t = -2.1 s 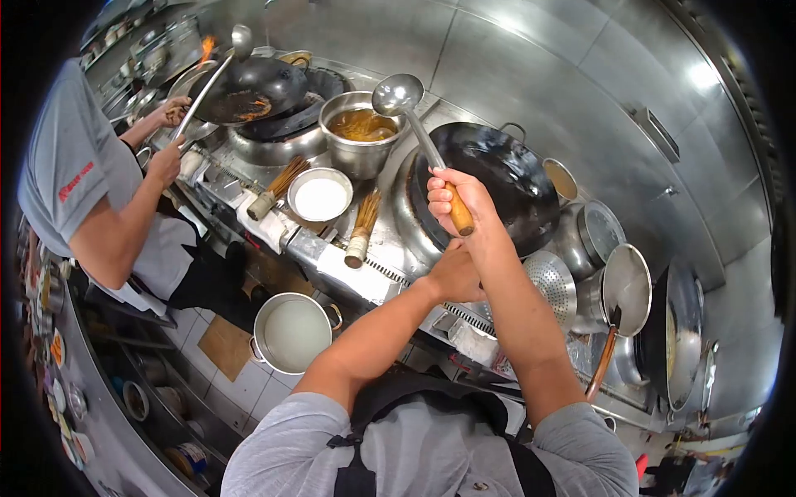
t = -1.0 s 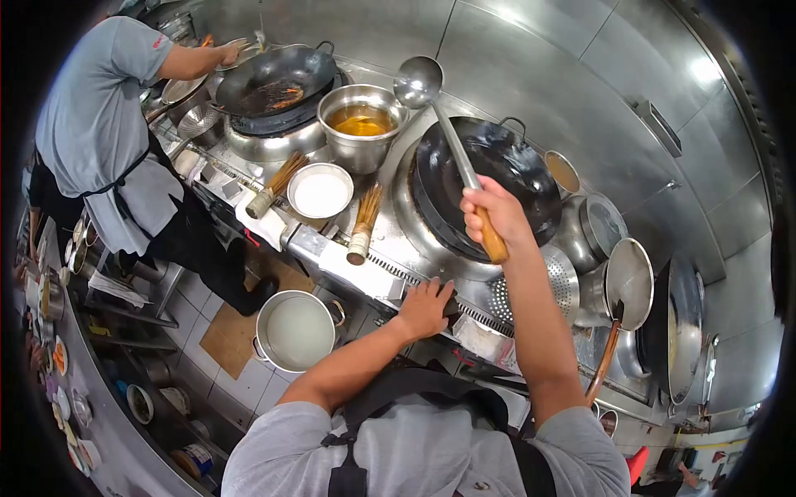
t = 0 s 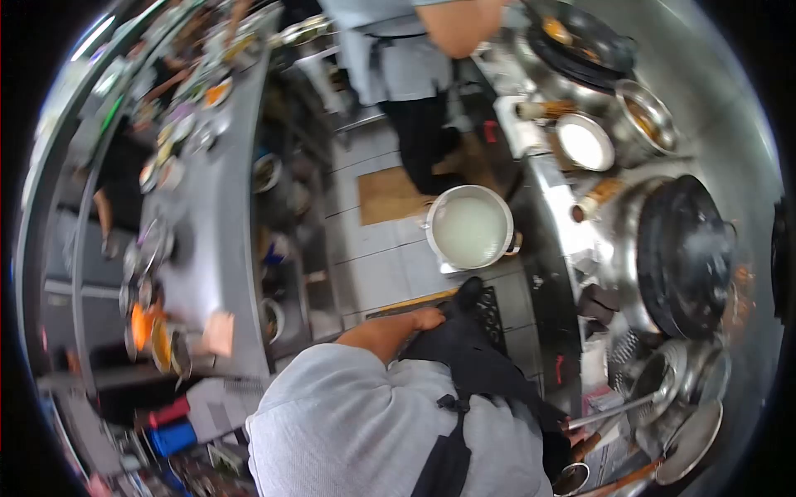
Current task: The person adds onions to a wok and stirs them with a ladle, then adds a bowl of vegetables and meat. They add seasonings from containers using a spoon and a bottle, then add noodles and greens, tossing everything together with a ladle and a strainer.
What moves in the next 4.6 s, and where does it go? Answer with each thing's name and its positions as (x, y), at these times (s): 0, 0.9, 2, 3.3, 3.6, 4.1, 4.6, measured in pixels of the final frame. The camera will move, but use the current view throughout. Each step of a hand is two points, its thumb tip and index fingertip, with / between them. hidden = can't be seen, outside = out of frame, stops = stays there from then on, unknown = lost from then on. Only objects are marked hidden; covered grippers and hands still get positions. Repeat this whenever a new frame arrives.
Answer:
steel ladle with wooden handle: (618, 409) hidden hidden (601, 409) stops
handful of sliced red onion: hidden hidden hidden (531, 487) (531, 494) outside (684, 261)
left hand: (444, 322)/(443, 322) (222, 258)/(202, 238) (252, 195)/(253, 181) (383, 303)/(388, 293) (365, 329)/(372, 318) (434, 305)/(439, 298) (467, 277)/(471, 270)
right hand: (581, 419)/(585, 420) (509, 377)/(528, 367) (129, 316)/(122, 308) (525, 494)/(539, 493) outside outside (750, 334)/(755, 332)

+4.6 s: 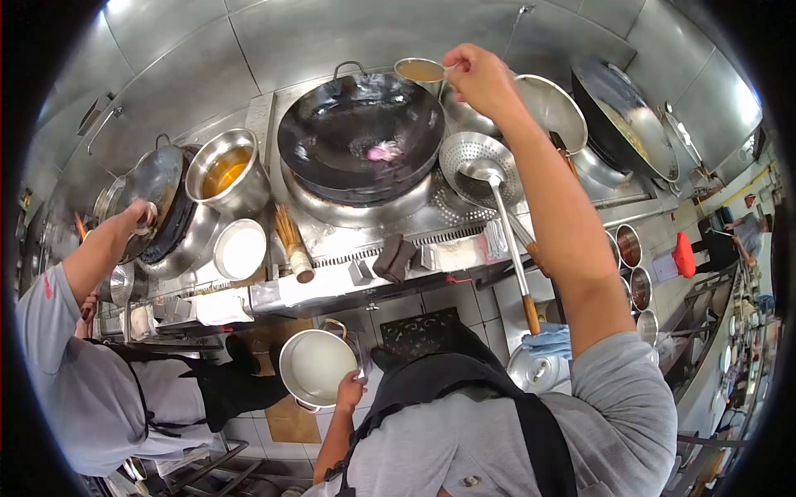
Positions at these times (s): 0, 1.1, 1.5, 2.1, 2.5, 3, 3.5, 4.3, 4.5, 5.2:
steel ladle with wooden handle: (507, 230) (452, 156) (392, 147) (396, 153) (400, 185) (389, 171) (432, 127) (383, 167) (413, 178) (413, 178)
left hand: (367, 377)/(361, 370) (407, 220)/(387, 186) (426, 424)/(412, 424) (412, 422)/(407, 407) outside (498, 482)/(507, 455) (427, 495)/(422, 492) outside outside outside
right hand: (452, 78)/(451, 68) (525, 190)/(511, 173) (448, 191)/(437, 169) (438, 208)/(437, 187) (463, 238)/(453, 215) (429, 220)/(427, 198) (449, 171)/(445, 161) (408, 213)/(398, 183) (390, 384)/(372, 365) (422, 406)/(423, 405)

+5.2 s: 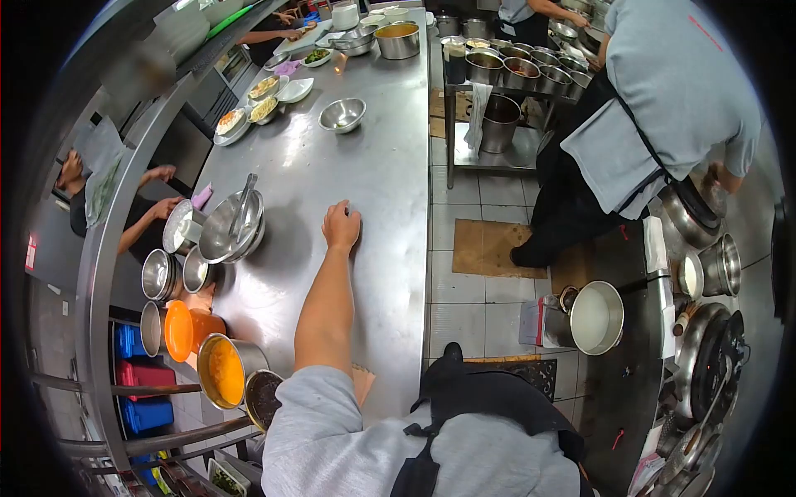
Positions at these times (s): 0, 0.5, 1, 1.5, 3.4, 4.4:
steel bowl of noodles: (264, 111) (264, 111) (264, 111) (298, 176) hidden hidden
steel bowl for vegetables and meat: (262, 89) (262, 89) (262, 89) (262, 89) hidden (656, 291)
left hand: (355, 212)/(347, 202) (355, 207)/(348, 197) (332, 179)/(319, 173) (306, 203)/(297, 198) unknown

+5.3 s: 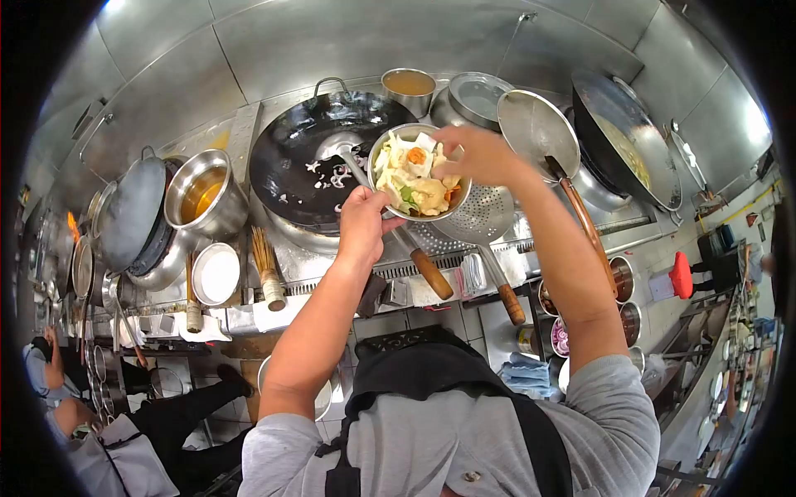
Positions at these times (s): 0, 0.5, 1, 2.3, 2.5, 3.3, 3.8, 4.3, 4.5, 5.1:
steel bowl for vegetables and meat: (419, 171) (460, 168) (456, 173) (436, 168) (429, 171) (454, 184) (450, 184) (464, 184) (455, 184) (406, 188)
handful of pale meat pieces: (430, 194) (421, 190) (426, 180) (422, 189) (471, 209) stops
left hand: (388, 193)/(382, 197) (408, 193)/(402, 196) (403, 197)/(396, 202) (393, 195)/(386, 202) (388, 198)/(381, 202) (405, 206)/(399, 209) (401, 208)/(394, 211) (409, 206)/(404, 208) (404, 208)/(399, 210) (370, 215)/(365, 218)
right hand: (446, 162)/(442, 139) (452, 193)/(445, 172) (471, 178)/(466, 158) (440, 202)/(441, 172) (475, 177)/(473, 148) (463, 159)/(456, 133) (500, 129)/(493, 114) (445, 177)/(421, 163) (462, 182)/(448, 164) (406, 176)/(392, 153)

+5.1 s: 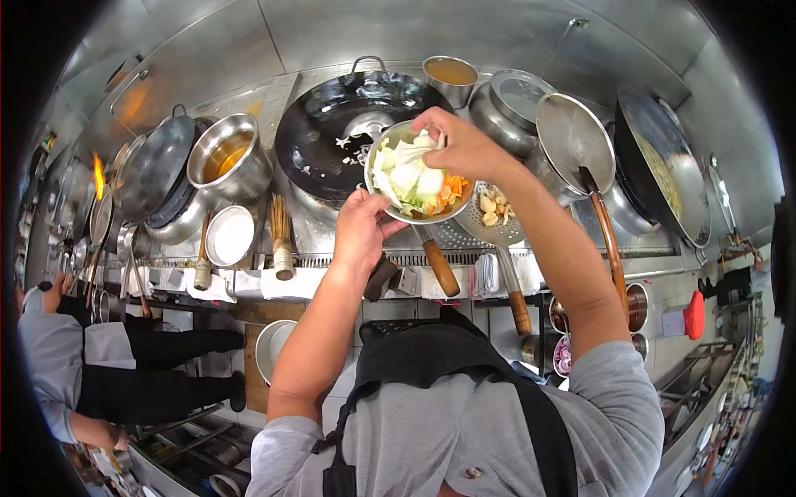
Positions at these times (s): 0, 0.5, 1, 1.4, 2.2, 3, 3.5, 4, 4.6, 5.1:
steel bowl for vegetables and meat: (419, 173) (371, 192) (286, 204) (284, 205) (329, 182) (387, 163) (506, 166) (532, 165) (514, 166) (204, 485)
blue towel: (528, 381) (528, 381) (528, 381) (528, 381) (528, 381) (528, 381) (528, 381) (508, 396) (520, 377) (511, 389)
left hand: (386, 198)/(379, 199) (355, 217)/(349, 219) (294, 230)/(286, 237) (294, 232)/(286, 238) (315, 213)/(307, 218) (337, 185)/(331, 195) (500, 152)/(493, 148) (508, 171)/(507, 167) (456, 153)/(443, 163) (242, 445)/(246, 448)
right hand: (427, 162)/(417, 137) (383, 186)/(367, 168) (383, 114)/(376, 100) (319, 186)/(311, 176) (360, 175)/(357, 168) (518, 226)/(525, 220) (517, 357)/(520, 357) (491, 414)/(489, 416) (504, 384)/(500, 391) (477, 373)/(481, 373)

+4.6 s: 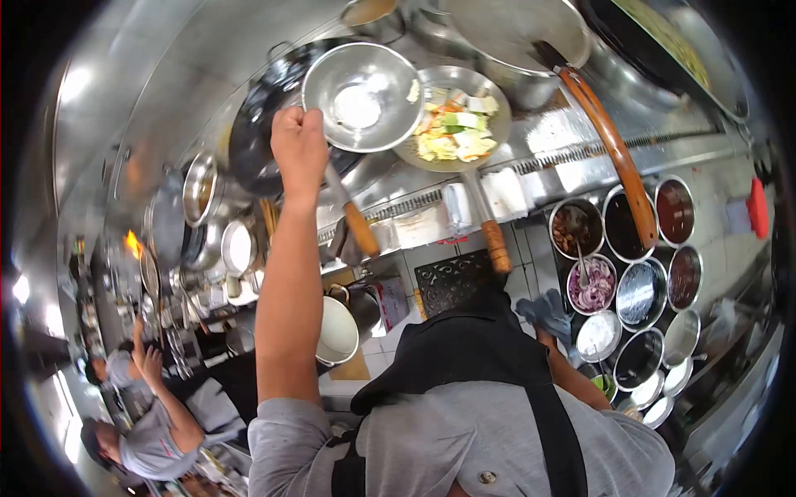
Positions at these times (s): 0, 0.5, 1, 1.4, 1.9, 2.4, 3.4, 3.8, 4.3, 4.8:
steel ladle with wooden handle: (336, 189) (336, 189) (336, 189) (308, 172) (311, 200) (279, 187) (343, 348) (322, 359) (251, 253) (363, 106)
black wok: (276, 118) (276, 118) (276, 118) (276, 118) (276, 118) (276, 118) (276, 118) (276, 118) (276, 118) (293, 123)
steel bowl for vegetables and meat: (363, 97) (230, 450) outside outside outside outside outside hidden hidden hidden
blue towel: (545, 313) (527, 333) (504, 356) (482, 377) (482, 377) (482, 377) hidden hidden hidden hidden
left hand: (314, 116)/(307, 132) (286, 417)/(288, 419) (291, 490)/(293, 487) (383, 395)/(385, 386) (373, 404)/(376, 401) (383, 408)/(386, 408) (409, 436)/(410, 432) (412, 432)/(413, 428) (367, 379)/(373, 380) (297, 205)/(286, 195)
right hand: (534, 320)/(533, 329) (499, 312)/(506, 310) (399, 331)/(398, 320) (325, 217)/(329, 176) (349, 292)/(344, 272) (324, 288)/(321, 257) (356, 363)/(357, 362) (338, 374)/(334, 377) (289, 315)/(273, 308) (415, 196)/(411, 157)

